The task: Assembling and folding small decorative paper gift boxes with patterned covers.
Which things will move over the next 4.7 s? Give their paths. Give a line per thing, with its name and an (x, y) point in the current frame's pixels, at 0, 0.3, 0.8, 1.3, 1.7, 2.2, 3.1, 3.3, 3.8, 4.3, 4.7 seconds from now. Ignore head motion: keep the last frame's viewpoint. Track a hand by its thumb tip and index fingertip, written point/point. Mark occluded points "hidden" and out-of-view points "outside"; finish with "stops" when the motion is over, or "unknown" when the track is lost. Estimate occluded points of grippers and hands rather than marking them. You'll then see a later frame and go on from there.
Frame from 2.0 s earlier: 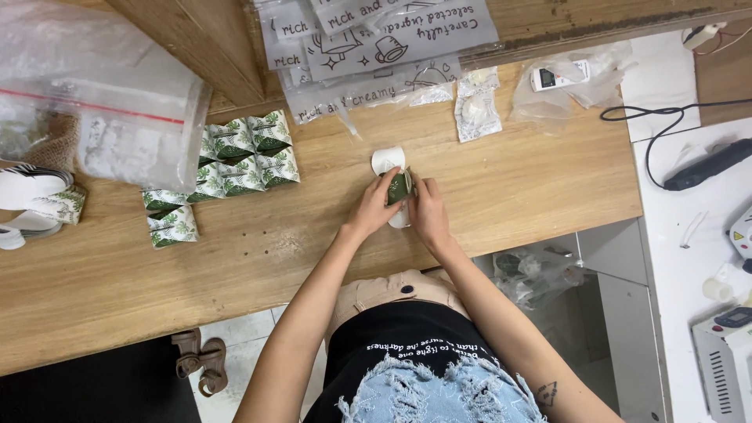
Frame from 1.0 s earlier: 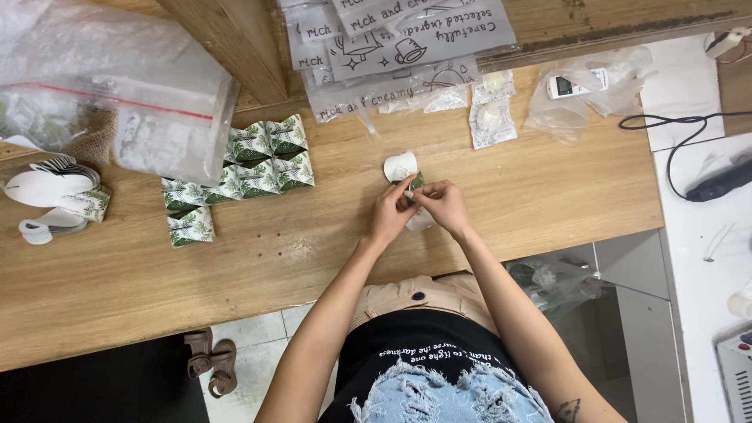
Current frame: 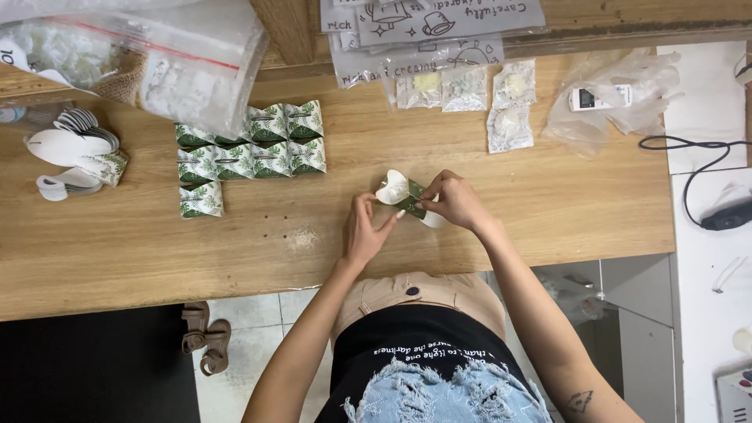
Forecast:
left hand: (400, 215)/(376, 192) (383, 219)/(368, 179) (395, 219)/(397, 182) (402, 220)/(402, 180) (405, 217)/(406, 180) (416, 200)/(420, 192) (406, 185)/(429, 185) (378, 216)/(374, 195) (401, 239)/(370, 210) (415, 221)/(395, 185) (409, 213)/(398, 184)
right hand: (422, 206)/(424, 197) (418, 211)/(417, 203) (417, 211)/(413, 202) (420, 213)/(419, 201) (423, 208)/(430, 186) (431, 196)/(438, 193) (460, 198)/(429, 169) (441, 203)/(402, 186) (423, 222)/(427, 173) (427, 217)/(436, 180) (431, 212)/(434, 179)

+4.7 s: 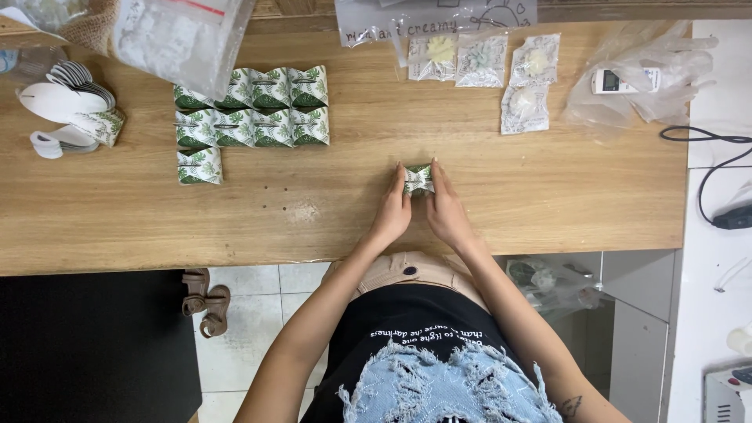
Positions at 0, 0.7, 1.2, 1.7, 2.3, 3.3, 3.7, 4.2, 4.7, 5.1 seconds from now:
green leaf-patterned paper gift box: (418, 180) (423, 178) (420, 174) (423, 172) (424, 170) (419, 170) (407, 182) (365, 212) (252, 184) (252, 176)
left hand: (408, 194)/(398, 163) (422, 195)/(407, 158) (415, 185)/(403, 157) (410, 183)/(406, 155) (416, 182)/(408, 153) (426, 181)/(399, 152) (420, 216)/(380, 185) (355, 233)/(343, 225) (266, 201)/(294, 192) (266, 202)/(295, 195)
right hand: (430, 194)/(436, 159) (439, 181)/(442, 182) (431, 186)/(433, 185) (429, 186)/(432, 182) (430, 186)/(431, 183) (436, 173)/(443, 172) (421, 191)/(422, 181) (373, 207)/(374, 199) (268, 184)/(268, 175) (264, 177)/(268, 171)

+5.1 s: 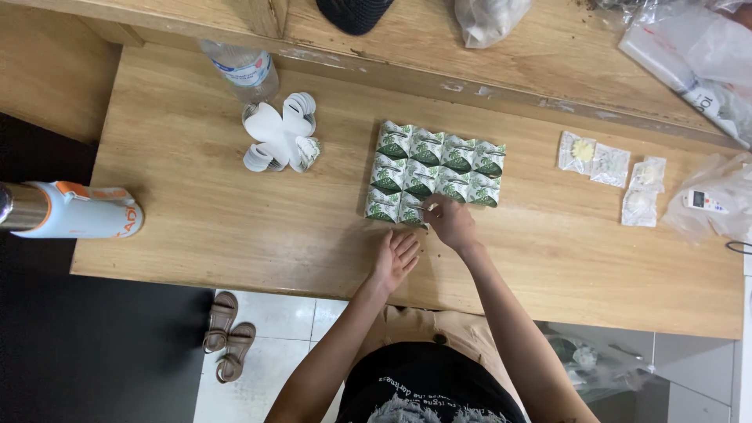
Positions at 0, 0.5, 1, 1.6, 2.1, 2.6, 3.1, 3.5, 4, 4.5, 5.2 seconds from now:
green leaf-patterned paper gift box: (278, 132) (278, 132) (270, 131) (273, 128) (268, 130) (396, 186) (561, 241) (553, 249) (602, 248) (589, 249) (559, 246)
clear sachet with white flower-shaped piece: (639, 208) (639, 208) (639, 208) (639, 208) (639, 208) (639, 208) (639, 208) (606, 200) (622, 223) (600, 251) (562, 240)
left hand: (387, 232)/(406, 230) (343, 236)/(331, 222) (268, 168)/(240, 143) (271, 161)/(247, 140) (261, 153)/(235, 135) (389, 237)/(370, 203) (553, 271)/(558, 246) (529, 262)/(522, 232) (583, 266)/(573, 242) (593, 237)/(587, 239) (544, 249)/(541, 242)
right hand: (423, 212)/(425, 206) (437, 226)/(445, 205) (429, 223)/(435, 205) (431, 225)/(433, 209) (434, 231)/(436, 217) (499, 210)/(466, 201) (587, 250)/(583, 233) (604, 192)/(625, 190) (611, 219)/(635, 209) (607, 255)/(603, 234) (578, 243)/(585, 228)

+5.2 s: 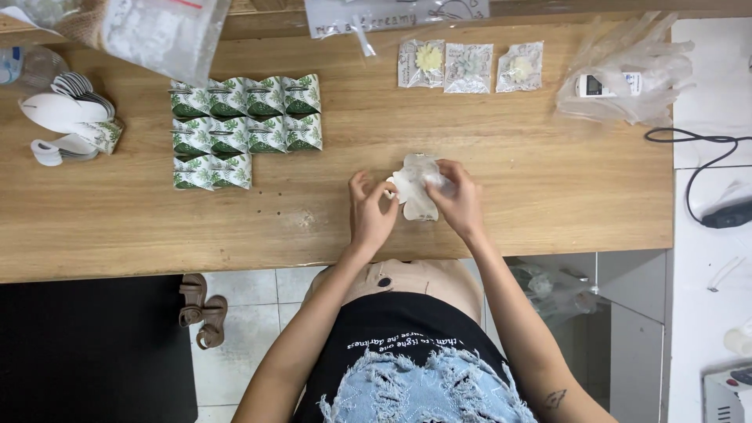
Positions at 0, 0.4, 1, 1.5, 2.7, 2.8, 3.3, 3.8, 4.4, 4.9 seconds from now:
green leaf-patterned paper gift box: (416, 190) (418, 198) (419, 191) (429, 188) (422, 183) (425, 183) (426, 181) (418, 198) (400, 210) (408, 205)
left hand: (397, 198)/(392, 190) (392, 204)/(390, 189) (408, 224)/(407, 215) (414, 166)/(399, 134) (423, 192)/(411, 161) (427, 198)/(420, 163) (429, 198)/(430, 164) (419, 217)/(421, 186) (401, 212)/(399, 201) (404, 199)/(401, 189)
right hand: (426, 183)/(439, 164) (419, 191)/(428, 170) (457, 187)/(475, 174) (430, 228)/(445, 220) (439, 191)/(444, 173) (438, 193)/(440, 174) (436, 195)/(435, 181) (420, 205)/(424, 199) (407, 207)/(406, 202) (415, 201)/(412, 190)

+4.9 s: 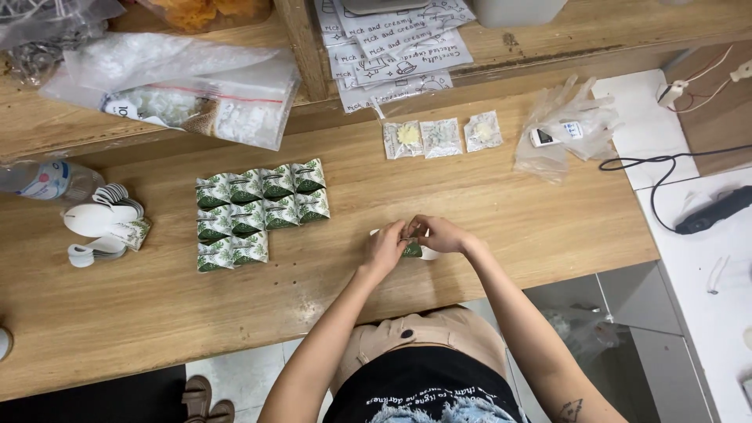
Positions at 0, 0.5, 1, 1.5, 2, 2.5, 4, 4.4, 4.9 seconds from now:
green leaf-patterned paper gift box: (410, 246) (403, 251) (406, 249) (410, 249) (402, 243) (387, 235) (399, 225) (403, 232) (408, 234)
left hand: (406, 241)/(402, 231) (407, 247)/(402, 243) (408, 248)/(406, 248) (413, 245)/(407, 243) (406, 234)/(399, 234) (345, 233)/(347, 229) (382, 233)/(393, 220) (380, 223)/(405, 218) (377, 270)/(377, 264)
right hand: (416, 241)/(411, 232) (420, 250)/(413, 234) (416, 250)/(417, 245) (419, 243)/(420, 237) (413, 237)/(415, 231) (401, 233)/(399, 229) (407, 226)/(410, 227) (419, 217)/(420, 214) (419, 229)/(410, 227)

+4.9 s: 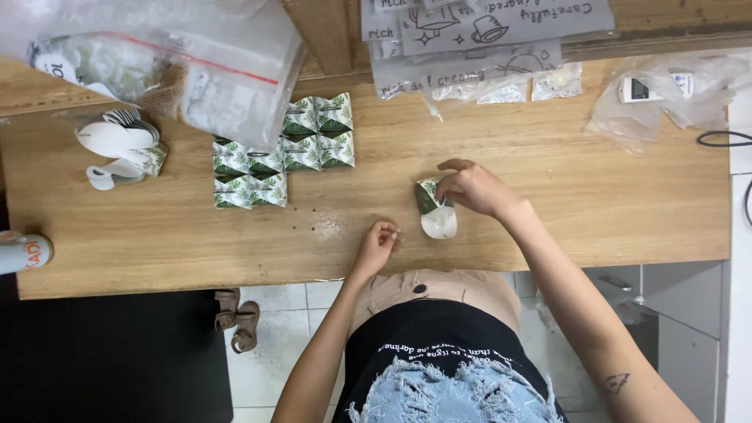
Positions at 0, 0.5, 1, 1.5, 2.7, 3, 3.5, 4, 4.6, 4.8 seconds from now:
green leaf-patterned paper gift box: (432, 203) (402, 182) (410, 175) (416, 175) (404, 183) (394, 191) (291, 208) (266, 193) (183, 207) (183, 207)
left hand: (392, 232)/(393, 226) (404, 202)/(379, 178) (412, 196)/(393, 163) (417, 197)/(400, 163) (409, 203)/(378, 168) (387, 230)/(362, 209) (338, 227)/(345, 221) (318, 215)/(323, 208) (159, 197)/(130, 180) (139, 187)/(91, 164)
right hand: (445, 199)/(436, 196) (424, 187)/(426, 171) (426, 184)/(430, 165) (429, 171)/(436, 172) (427, 180)/(431, 170) (413, 193)/(412, 183) (324, 207)/(323, 201) (306, 193)/(305, 186) (258, 230)/(260, 220) (20, 350)/(35, 343)

